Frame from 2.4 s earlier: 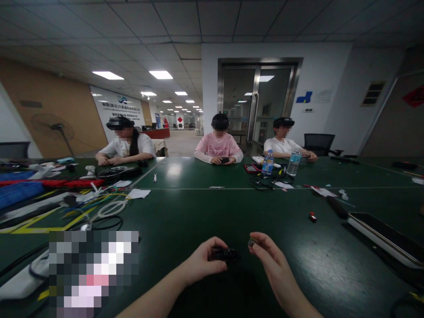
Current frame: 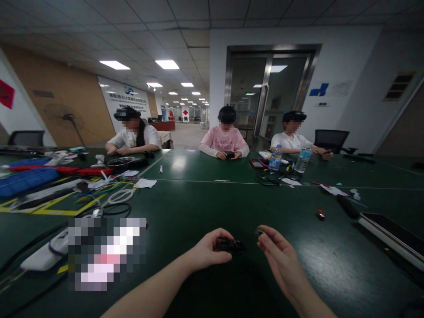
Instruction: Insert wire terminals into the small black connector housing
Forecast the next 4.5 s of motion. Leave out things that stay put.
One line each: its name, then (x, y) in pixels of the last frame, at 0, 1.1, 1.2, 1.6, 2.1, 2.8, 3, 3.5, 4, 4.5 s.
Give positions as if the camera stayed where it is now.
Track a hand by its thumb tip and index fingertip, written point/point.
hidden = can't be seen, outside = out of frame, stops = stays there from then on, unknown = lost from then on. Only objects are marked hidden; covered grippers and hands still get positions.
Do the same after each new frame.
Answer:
small metal wire terminal: (258, 232) (241, 247) (239, 249) (236, 248) (235, 247) (236, 248) (235, 247) (234, 248) (236, 251) (236, 252)
right hand: (261, 234)/(260, 227) (242, 252)/(240, 244) (241, 253)/(239, 245) (240, 260)/(235, 241) (242, 256)/(233, 249) (243, 255)/(236, 247) (243, 255)/(236, 248) (241, 259)/(235, 243) (241, 258)/(234, 247) (239, 259)/(233, 250)

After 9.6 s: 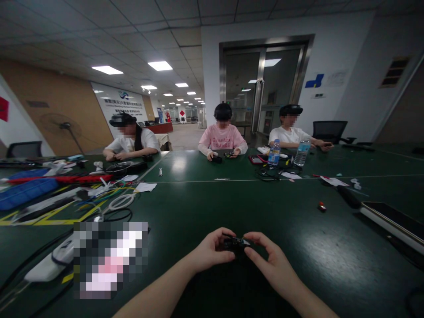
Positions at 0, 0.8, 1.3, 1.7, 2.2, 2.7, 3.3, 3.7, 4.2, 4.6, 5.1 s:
small metal wire terminal: (246, 242) (255, 233) (260, 229) (262, 227) (262, 227) (262, 227) (259, 226) (255, 229) (246, 237) (237, 247) (237, 248)
right hand: (246, 247)/(242, 239) (255, 238)/(254, 227) (259, 234)/(260, 226) (263, 230)/(262, 223) (262, 230)/(262, 221) (264, 230)/(262, 222) (259, 230)/(260, 222) (256, 234)/(255, 226) (247, 244)/(245, 232) (242, 252)/(238, 243) (243, 258)/(234, 242)

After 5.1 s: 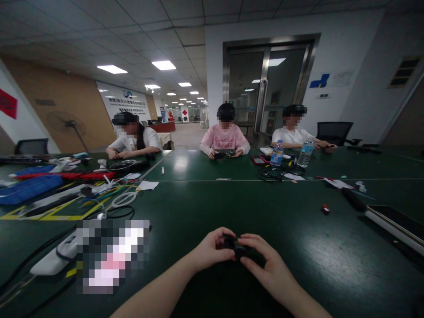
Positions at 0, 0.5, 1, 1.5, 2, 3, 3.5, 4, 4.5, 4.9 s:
small metal wire terminal: (238, 248) (239, 248) (238, 245) (237, 247) (236, 247) (234, 240) stops
left hand: (237, 257)/(236, 239) (237, 260)/(235, 241) (236, 259)/(236, 239) (232, 260)/(236, 238) (230, 257)/(235, 239) (226, 246)/(233, 235) (228, 250)/(232, 233) stops
right hand: (244, 258)/(236, 242) (245, 256)/(236, 246) (246, 254)/(241, 235) (244, 255)/(240, 239) (244, 254)/(238, 241) (241, 247)/(235, 236) (236, 248)/(231, 239) stops

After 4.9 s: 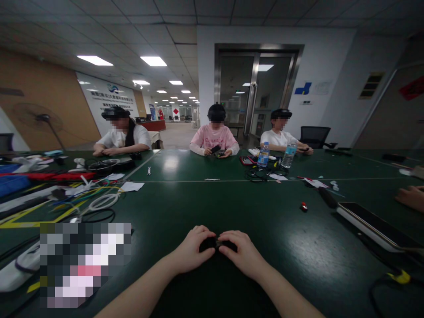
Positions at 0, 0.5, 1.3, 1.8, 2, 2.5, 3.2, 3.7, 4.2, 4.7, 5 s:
small metal wire terminal: (218, 243) (219, 244) (232, 228) (242, 222) (242, 222) (240, 222) (233, 226) (221, 239) (220, 245) (220, 243) (220, 238)
right hand: (221, 248)/(216, 241) (221, 249)/(216, 241) (233, 232)/(231, 223) (243, 224)/(241, 220) (243, 224)/(241, 220) (241, 226)/(240, 217) (235, 231)/(232, 221) (226, 242)/(222, 235) (222, 251)/(217, 243) (226, 255)/(219, 236) (227, 248)/(221, 241)

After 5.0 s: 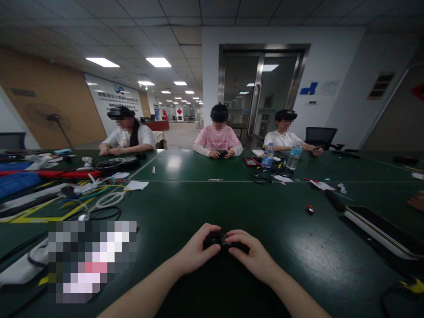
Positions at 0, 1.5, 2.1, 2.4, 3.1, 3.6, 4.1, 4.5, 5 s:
small metal wire terminal: (224, 239) (225, 240) (224, 244) stops
left hand: (219, 249)/(222, 232) (222, 258)/(225, 233) (223, 255)/(225, 242) stops

